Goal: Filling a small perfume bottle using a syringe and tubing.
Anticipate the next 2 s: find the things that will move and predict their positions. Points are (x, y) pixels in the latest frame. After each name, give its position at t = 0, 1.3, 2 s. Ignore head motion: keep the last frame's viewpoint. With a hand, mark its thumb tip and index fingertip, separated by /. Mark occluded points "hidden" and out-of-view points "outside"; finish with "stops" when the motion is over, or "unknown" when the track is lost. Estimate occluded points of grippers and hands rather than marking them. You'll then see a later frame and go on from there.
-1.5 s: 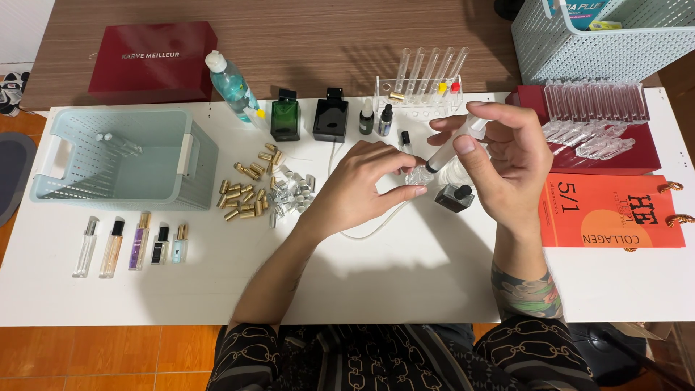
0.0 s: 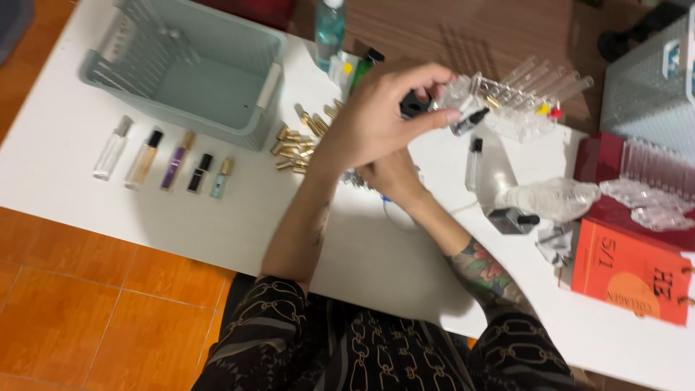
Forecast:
small clear glass perfume bottle: (454, 93) (503, 138) (520, 162)
silver spray pump head: hidden (585, 127) (568, 135)
left hand: (458, 120)/(451, 86) (503, 163)/(499, 130) (516, 184)/(518, 151)
right hand: (358, 161)/(357, 142) (577, 134)/(588, 100) (564, 144)/(572, 114)

